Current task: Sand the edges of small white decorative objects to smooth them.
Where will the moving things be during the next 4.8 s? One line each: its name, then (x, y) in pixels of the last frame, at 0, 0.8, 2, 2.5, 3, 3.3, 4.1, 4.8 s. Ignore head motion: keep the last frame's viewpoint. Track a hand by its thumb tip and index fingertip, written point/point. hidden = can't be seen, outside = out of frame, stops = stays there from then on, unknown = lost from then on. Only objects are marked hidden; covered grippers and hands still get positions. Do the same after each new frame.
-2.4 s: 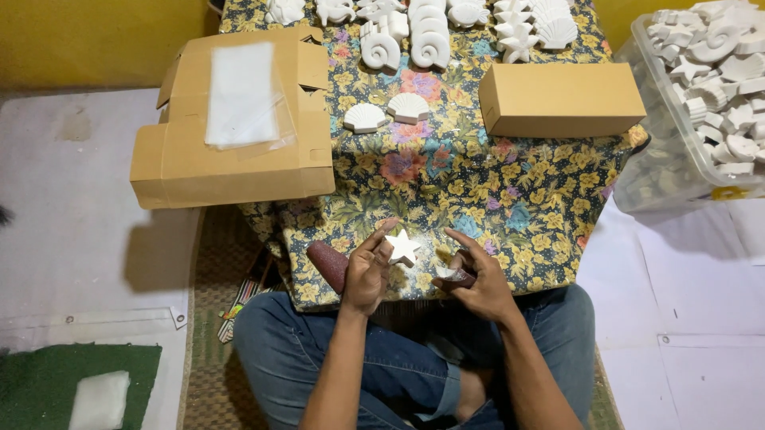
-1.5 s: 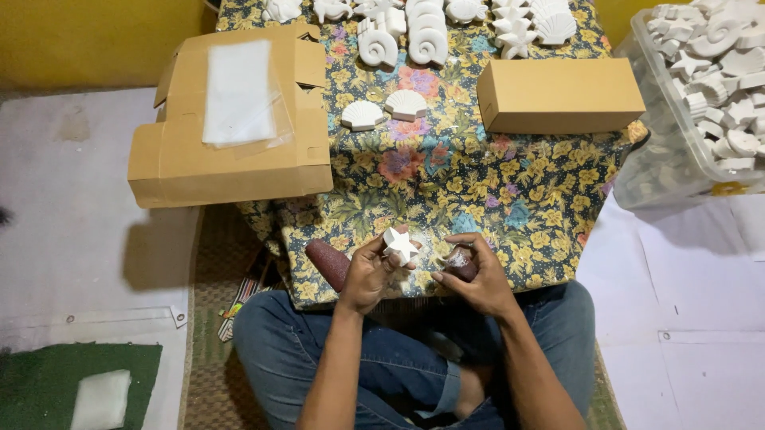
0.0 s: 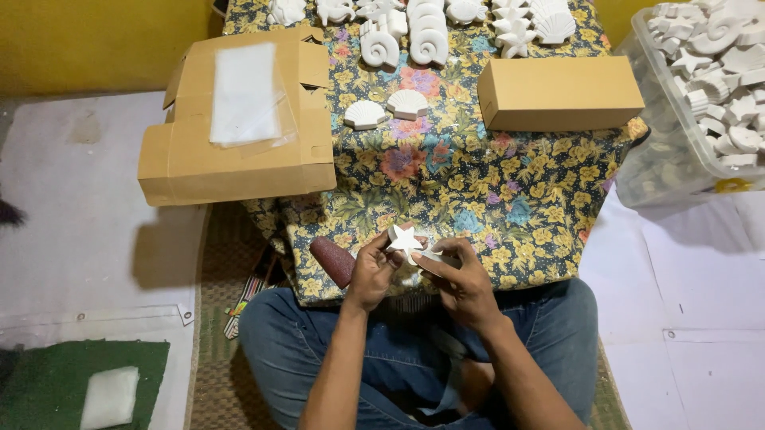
right hand: (426, 270)/(417, 258) (423, 264)/(413, 253) (424, 264)/(411, 253) (433, 253)/(423, 240) (425, 260)/(414, 245) (423, 256)/(413, 241) (423, 255)/(415, 236) (420, 261)/(410, 239)

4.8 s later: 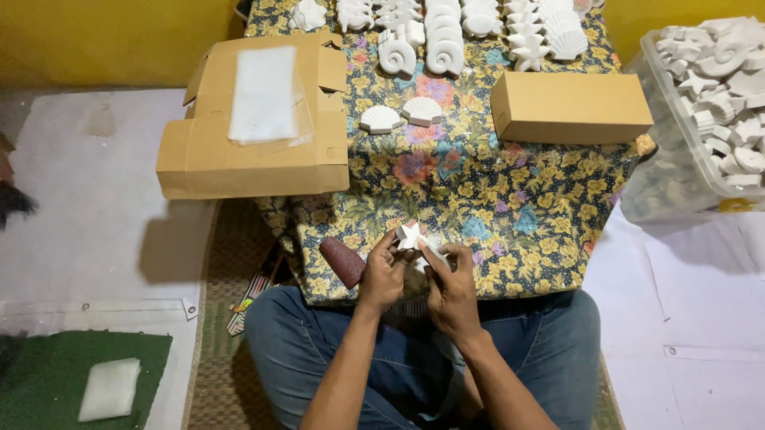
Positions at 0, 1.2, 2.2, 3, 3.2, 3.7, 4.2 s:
right hand: (428, 264)/(420, 241) (432, 269)/(417, 250) (438, 263)/(423, 244) (432, 265)/(417, 247) (434, 276)/(417, 259) (428, 262)/(416, 243) (441, 251)/(425, 234)

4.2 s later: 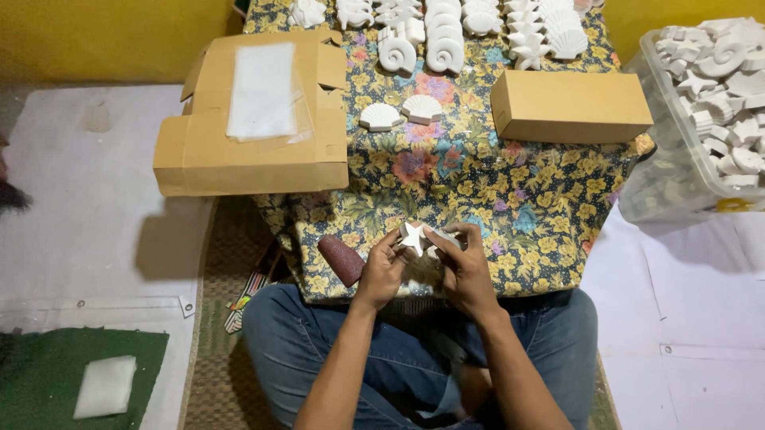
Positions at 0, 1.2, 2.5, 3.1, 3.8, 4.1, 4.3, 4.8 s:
small sandpaper piece with pale backing: (443, 239) (438, 239) (436, 240) (438, 243) (440, 250) (440, 250) (433, 255) (442, 254)
left hand: (412, 249)/(414, 228) (416, 252)/(420, 226) (421, 258)/(427, 237) (420, 256)/(424, 231) stops
right hand: (441, 248)/(425, 231) (440, 256)/(422, 245) (441, 256)/(419, 247) (439, 260)/(422, 250) (437, 266)/(421, 252) (440, 264)/(422, 247) (430, 270)/(415, 254) (435, 266)/(423, 246)

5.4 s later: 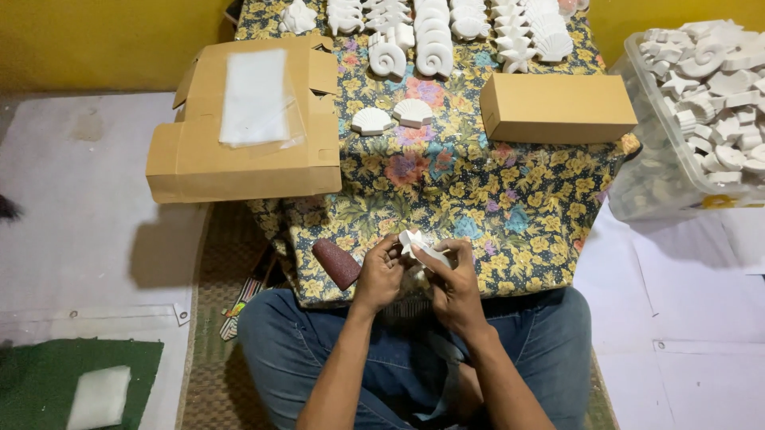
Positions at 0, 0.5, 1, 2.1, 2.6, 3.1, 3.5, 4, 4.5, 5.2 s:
white plaster starfish: (414, 242) (416, 243) (414, 243) (413, 245) (413, 245) (411, 244) (424, 251) (432, 242) (430, 244) (423, 255)
small sandpaper piece with pale backing: (433, 253) (432, 258) (436, 254) (464, 255) (457, 252) (488, 242) stops
left hand: (412, 256)/(413, 234) (416, 254)/(415, 235) (417, 257)/(416, 234) (413, 261)/(410, 238) (408, 264)/(408, 240) (423, 261)/(420, 232) (422, 263)/(418, 222) (390, 230)/(398, 213) (429, 234)/(421, 219) (401, 227)/(404, 206)
right hand: (428, 265)/(413, 247) (425, 269)/(411, 253) (428, 266)/(417, 249) (456, 260)/(446, 242) (447, 255)/(442, 230) (423, 254)/(431, 223) (453, 230)/(439, 225) (439, 241)/(445, 233) (428, 255)/(436, 230) (432, 269)/(436, 244)

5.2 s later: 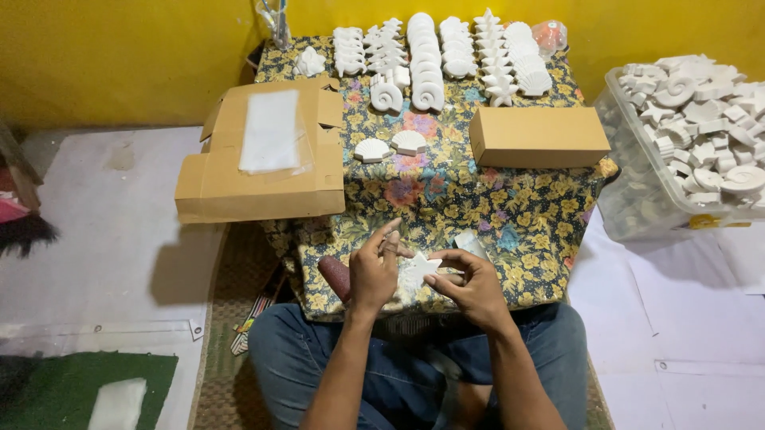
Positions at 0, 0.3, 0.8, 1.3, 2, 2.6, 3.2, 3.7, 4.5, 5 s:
white plaster starfish: (421, 268) (428, 269) (449, 248) (452, 254) (434, 259) (450, 235) (443, 167) stops
left hand: (399, 240)/(402, 222) (401, 236)/(388, 210) (394, 238)/(389, 220) (435, 286)/(425, 235) (431, 265)/(424, 233) (418, 254)/(416, 231) (425, 321)/(418, 305) (400, 310)/(394, 296) (430, 303)/(412, 284) (412, 295)/(403, 288)
right hand: (430, 280)/(434, 257) (432, 282)/(437, 258) (447, 264)/(460, 238) (448, 274)/(456, 270) (432, 301)/(466, 240) (437, 262)/(465, 222) (430, 183)/(457, 160) (444, 227)/(471, 193) (491, 109)/(501, 91) (450, 102)/(461, 82)

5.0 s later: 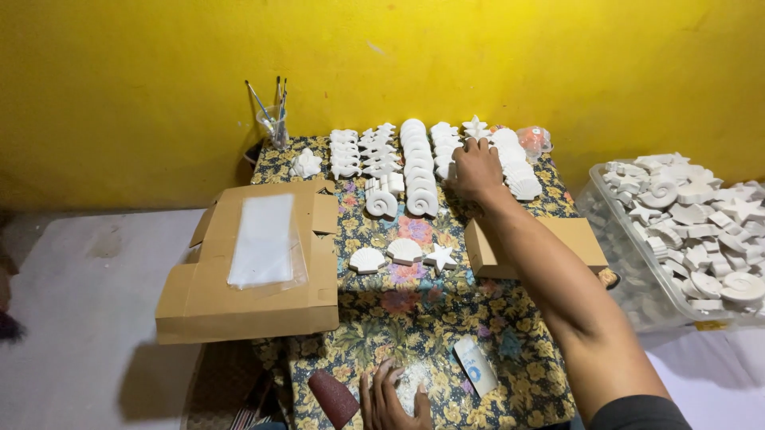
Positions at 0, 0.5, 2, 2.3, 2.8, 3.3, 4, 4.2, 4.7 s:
small sandpaper piece with pale backing: (475, 364) (475, 364) (475, 364) (475, 364) hidden hidden (481, 348) (489, 341) (478, 374)
white plaster fish-like figure: (445, 171) (454, 160) (574, 315) (532, 346) (502, 414) outside (432, 378) (442, 382) (451, 380)
left hand: (417, 383)/(407, 374) (418, 382)/(408, 373) (428, 390)/(411, 370) (430, 392)/(411, 373) (470, 394)/(485, 395) (472, 412)/(475, 378) (429, 381)/(412, 348) (453, 390)/(426, 339) (454, 394)/(442, 337)
right hand: (449, 179)/(459, 160) (449, 173)/(463, 153) (564, 298)/(514, 285) (527, 320)/(500, 304) (501, 384)/(458, 355) (504, 405)/(460, 379) (475, 367)/(486, 343) (484, 352)/(483, 343) (476, 382)/(466, 367)

